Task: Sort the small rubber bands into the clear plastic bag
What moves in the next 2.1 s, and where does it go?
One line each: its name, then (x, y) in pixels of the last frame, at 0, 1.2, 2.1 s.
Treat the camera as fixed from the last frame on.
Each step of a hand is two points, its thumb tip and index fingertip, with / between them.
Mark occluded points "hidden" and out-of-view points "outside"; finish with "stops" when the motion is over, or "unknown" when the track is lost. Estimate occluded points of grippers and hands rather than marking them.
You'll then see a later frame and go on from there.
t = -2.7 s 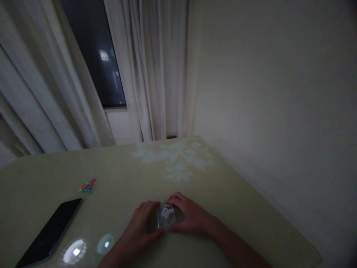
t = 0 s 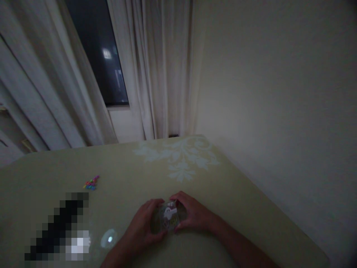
clear plastic lid with white sticker: (171, 213) (183, 191) (189, 185)
clear plastic box with white label: (166, 219) (156, 200) (152, 194)
pile of small multicolored rubber bands: (167, 220) (158, 200) hidden
left hand: (160, 230)/(164, 204) (153, 209)/(152, 191) (144, 202)/(151, 187)
right hand: (174, 235)/(169, 202) (184, 206)/(183, 183) (154, 210)/(158, 183)

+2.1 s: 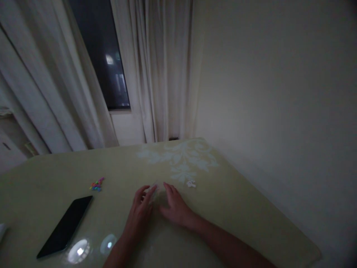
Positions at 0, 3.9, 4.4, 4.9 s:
right hand: (158, 210)/(162, 185) (155, 226)/(149, 219) stops

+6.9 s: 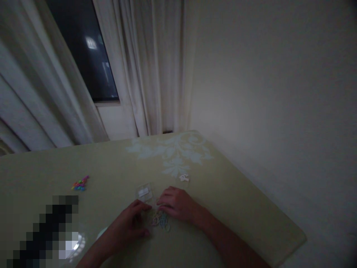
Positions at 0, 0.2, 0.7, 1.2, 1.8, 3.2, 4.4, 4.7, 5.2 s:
pile of small multicolored rubber bands: (161, 220) (161, 220) (160, 214) (158, 205) (165, 200) (158, 205) (157, 204) (157, 199) (164, 204)
left hand: (146, 229)/(153, 211) (150, 226)/(155, 215) (154, 215)/(156, 212) (154, 206)/(158, 206) (158, 221)/(159, 199) (156, 206)/(160, 204) (154, 205)/(158, 200) (151, 204)/(156, 198) (164, 233)/(162, 199)
right hand: (158, 211)/(156, 207) (161, 217)/(160, 205) (162, 210)/(159, 206) (156, 208)/(156, 204) (160, 218)/(158, 190) (157, 206)/(156, 205) (157, 202)/(155, 202) (160, 198)/(157, 194) (160, 214)/(158, 202)

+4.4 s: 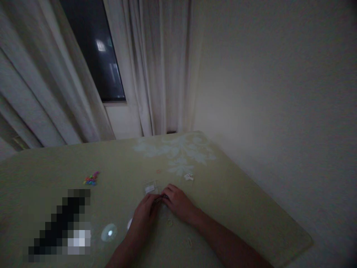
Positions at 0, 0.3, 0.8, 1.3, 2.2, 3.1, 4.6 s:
pile of small multicolored rubber bands: (162, 201) (163, 196) (169, 201) (162, 200) (161, 199) (162, 196) (170, 202)
left hand: (159, 202)/(164, 198) (156, 201)/(161, 195) (169, 229)/(167, 197) (161, 204)/(162, 202) (159, 202)/(156, 209) (159, 203)/(158, 208) (161, 206)/(164, 207)
right hand: (162, 199)/(160, 199) (166, 195)/(163, 191) (165, 211)/(163, 199) (163, 201)/(161, 201) (162, 200)/(161, 196) (163, 192)/(167, 196) (175, 180)/(175, 191)

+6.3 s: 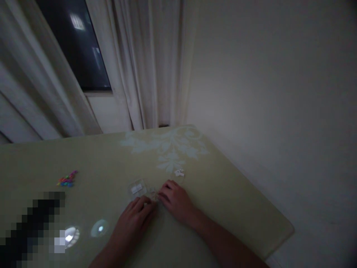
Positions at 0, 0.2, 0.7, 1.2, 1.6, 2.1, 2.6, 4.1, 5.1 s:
pile of small multicolored rubber bands: (155, 196) (157, 196) (158, 203) (160, 201) (155, 203) (155, 203) (155, 202) (159, 203) (162, 200)
left hand: (152, 209)/(157, 207) (152, 209)/(156, 209) (150, 207)/(156, 203) (149, 208)/(157, 201) (144, 201)/(150, 197) (143, 200)/(148, 193) (142, 201)/(149, 192) (148, 203)/(151, 200) (147, 204)/(152, 201)
right hand: (158, 197)/(157, 197) (157, 197)/(158, 194) (160, 195)/(161, 196) (161, 190)/(161, 191) (154, 198)/(153, 198) (149, 214)/(150, 202) (154, 212)/(153, 209) (157, 191)/(158, 194) (166, 189)/(167, 191)

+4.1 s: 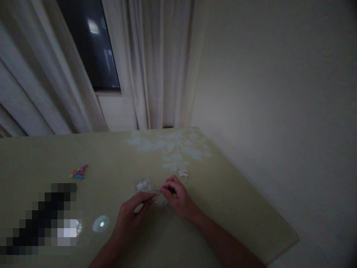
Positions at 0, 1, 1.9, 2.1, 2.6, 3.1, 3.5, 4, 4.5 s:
small bunch of yellow rubber bands: (155, 197) (154, 199) (152, 200) (151, 198) (145, 193) (140, 194) (132, 192) (135, 193) (138, 195)
left hand: (152, 199)/(155, 197) (152, 200)/(156, 198) (151, 197)/(154, 197) (150, 197)/(152, 196) (142, 193)/(145, 192) (140, 194)/(142, 190) (134, 191)/(135, 190) (136, 192)/(137, 191) (137, 194)/(141, 193)
right hand: (161, 189)/(162, 192) (170, 188)/(171, 190) (169, 189)/(169, 190) (171, 191)/(173, 193) (148, 188)/(150, 188) (141, 195)/(144, 192) (146, 194)/(148, 194) (148, 206)/(149, 201) (145, 192)/(144, 192)

